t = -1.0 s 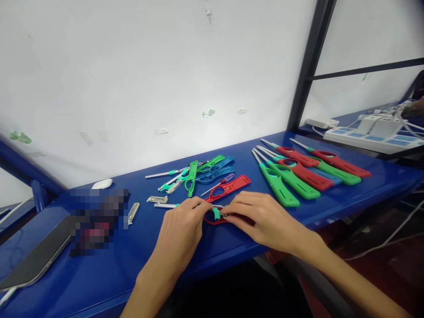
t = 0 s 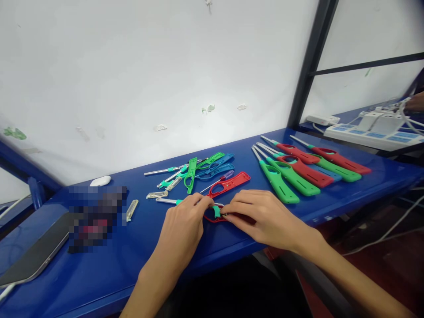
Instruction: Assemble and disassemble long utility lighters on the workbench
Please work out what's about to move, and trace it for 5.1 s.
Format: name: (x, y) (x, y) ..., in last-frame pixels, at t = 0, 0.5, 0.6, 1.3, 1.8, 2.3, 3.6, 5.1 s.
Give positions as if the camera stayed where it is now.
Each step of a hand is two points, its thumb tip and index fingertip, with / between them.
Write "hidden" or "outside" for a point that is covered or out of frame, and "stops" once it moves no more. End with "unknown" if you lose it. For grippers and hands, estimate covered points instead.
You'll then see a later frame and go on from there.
open red utility lighter with metal nozzle: (216, 213) (217, 213) (217, 213) (218, 216) (218, 217) (220, 219) stops
left hand: (199, 207)/(211, 208) (199, 206)/(212, 209) (200, 206)/(212, 208) (202, 209)/(215, 210) (209, 219)/(218, 220) (213, 224)/(219, 217) (200, 218)/(214, 217) (188, 213)/(199, 201)
right hand: (227, 216)/(222, 216) (228, 215)/(223, 215) (228, 215)/(223, 215) (228, 217)/(223, 217) (236, 224)/(222, 218) (239, 225)/(223, 219) (240, 219)/(231, 219) (239, 220)/(233, 221)

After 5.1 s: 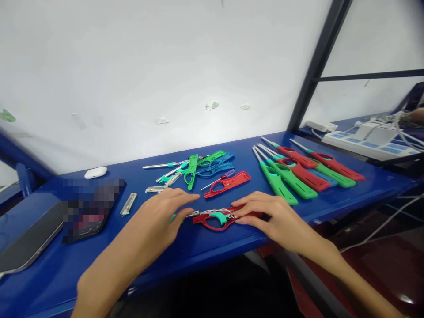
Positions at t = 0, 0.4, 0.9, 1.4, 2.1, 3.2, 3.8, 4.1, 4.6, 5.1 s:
left hand: (189, 210)/(200, 199) (185, 219)/(191, 220) (185, 220)/(191, 227) (183, 220)/(192, 224) (203, 213)/(209, 216) (204, 208)/(211, 216) (204, 210)/(215, 220) (205, 210)/(217, 218) (202, 210)/(214, 215) (201, 210)/(212, 216)
right hand: (239, 219)/(233, 220) (239, 220)/(234, 219) (239, 220)/(232, 220) (238, 220)/(228, 208) (238, 220)/(224, 212) (238, 221)/(229, 213) stops

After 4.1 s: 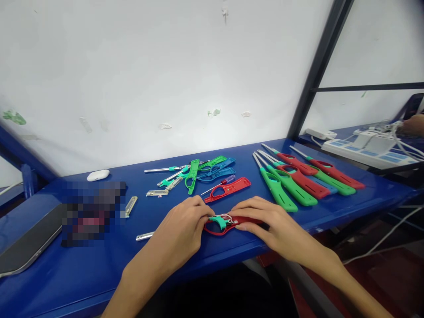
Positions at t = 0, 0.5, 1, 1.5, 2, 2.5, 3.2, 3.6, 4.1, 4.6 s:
clear plastic fuel tank: (157, 193) (157, 193) (157, 193) (157, 193) (157, 193) (157, 193) (155, 195) (154, 190) (189, 181) (202, 202)
left hand: (205, 214)/(217, 222) (203, 214)/(214, 220) (201, 215)/(212, 220) (201, 216)/(213, 226) (204, 221)/(220, 229) (208, 223)/(222, 227) (135, 201)/(141, 201) (148, 202)/(145, 197) (167, 207)/(168, 204) (179, 191)/(180, 201)
right hand: (238, 225)/(226, 217) (238, 225)/(227, 219) (238, 224)/(227, 219) (238, 225)/(223, 216) (239, 226)/(224, 220) (239, 224)/(228, 210) (167, 200)/(161, 189) (160, 195)/(154, 185) (188, 186)/(190, 177) (202, 211)/(202, 202)

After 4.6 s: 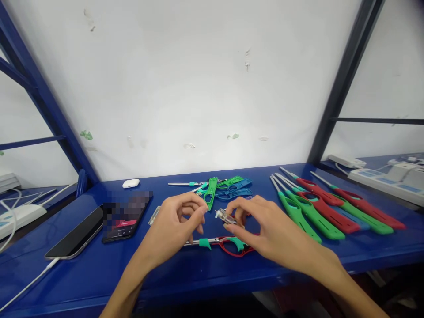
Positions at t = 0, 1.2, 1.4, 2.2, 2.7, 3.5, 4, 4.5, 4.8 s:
clear plastic fuel tank: (227, 217) (221, 203) (222, 201) (223, 202) (223, 201) (222, 204) (223, 206) (222, 206) (230, 199)
left hand: (206, 205)/(205, 213) (211, 195)/(209, 201) (210, 194)/(208, 200) (212, 198)/(209, 199) (209, 197)/(210, 201) (207, 201)/(188, 216) (208, 205)/(185, 229) (206, 206)/(183, 229) (211, 200)/(204, 207)
right hand: (226, 225)/(225, 218) (223, 209)/(217, 204) (223, 206)/(218, 202) (224, 207)/(218, 203) (225, 204)/(218, 201) (228, 202)/(217, 200) (232, 201)/(217, 203) (230, 201)/(216, 202) (237, 196)/(228, 195)

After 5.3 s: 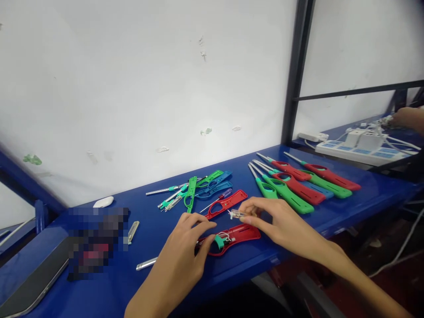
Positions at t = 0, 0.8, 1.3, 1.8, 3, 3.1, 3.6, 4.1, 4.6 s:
clear plastic fuel tank: (239, 215) (239, 227) (232, 234) (232, 234) (249, 230) (250, 230) (247, 233) (238, 233) (239, 233)
left hand: (210, 234)/(220, 229) (210, 242)/(222, 239) (208, 240)/(218, 246) (206, 239)/(216, 243) (204, 241)/(225, 240) (202, 244)/(227, 239) (195, 256)/(223, 240) stops
right hand: (240, 218)/(239, 218) (237, 230)/(233, 232) (239, 223)/(233, 237) (239, 219)/(230, 233) (240, 232)/(228, 230) (239, 232)/(228, 230) (237, 232)/(227, 235) (232, 232)/(226, 238) (232, 228)/(227, 240)

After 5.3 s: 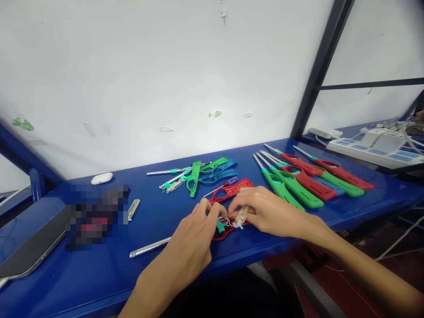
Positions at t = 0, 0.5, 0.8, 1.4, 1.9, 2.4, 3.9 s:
clear plastic fuel tank: (242, 216) (238, 212) (235, 208) (237, 212) (236, 211) (235, 211) (239, 205)
left hand: (196, 236)/(224, 223) (196, 236)/(225, 222) (204, 227)/(225, 223) (209, 221)/(224, 221) (205, 221)/(226, 225) (204, 220)/(224, 227) (218, 213)/(225, 216)
right hand: (240, 212)/(230, 219) (240, 207)/(230, 213) (238, 204)/(227, 208) (241, 207)/(228, 211) (240, 207)/(229, 209) (239, 205)/(228, 207) (240, 202)/(237, 207)

